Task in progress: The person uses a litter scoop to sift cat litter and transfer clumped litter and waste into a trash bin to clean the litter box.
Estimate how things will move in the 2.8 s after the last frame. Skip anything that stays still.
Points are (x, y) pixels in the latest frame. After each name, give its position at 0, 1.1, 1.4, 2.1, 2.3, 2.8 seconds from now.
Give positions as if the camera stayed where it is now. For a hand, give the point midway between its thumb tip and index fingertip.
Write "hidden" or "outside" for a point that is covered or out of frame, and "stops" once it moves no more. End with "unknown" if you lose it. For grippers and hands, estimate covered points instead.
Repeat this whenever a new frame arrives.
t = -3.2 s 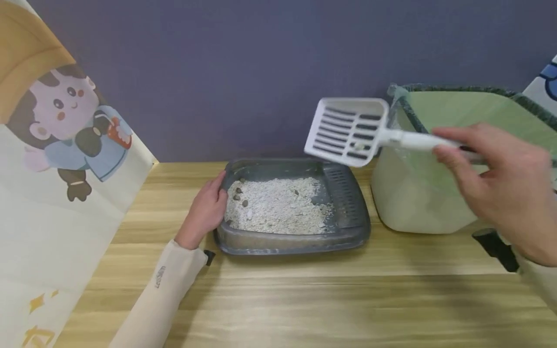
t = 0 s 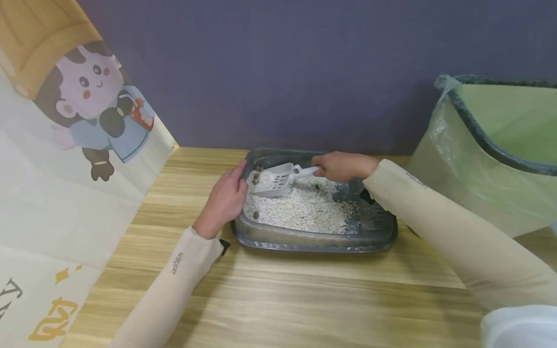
white slotted litter scoop: (290, 176) (302, 185) (296, 191) (285, 208) (285, 208) (285, 195)
bunch of brown waste clumps: (257, 179) (280, 194) (275, 204) (260, 212) (260, 211) (260, 202)
right hand: (315, 171) (330, 176) (322, 181) (316, 204) (316, 205) (317, 198)

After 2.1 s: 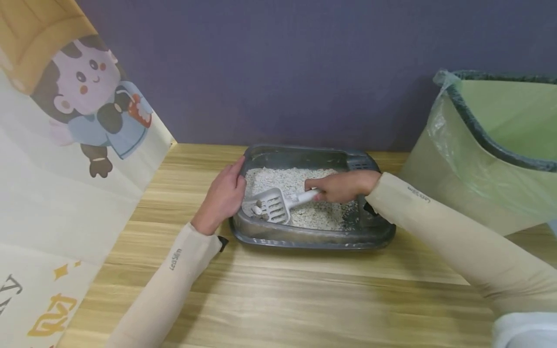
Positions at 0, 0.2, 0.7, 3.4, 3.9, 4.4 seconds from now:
white slotted litter scoop: (284, 204) (284, 204) (284, 191) (411, 161) (358, 199) (336, 196)
right hand: (315, 201) (314, 201) (315, 194) (468, 174) (389, 196) (366, 203)

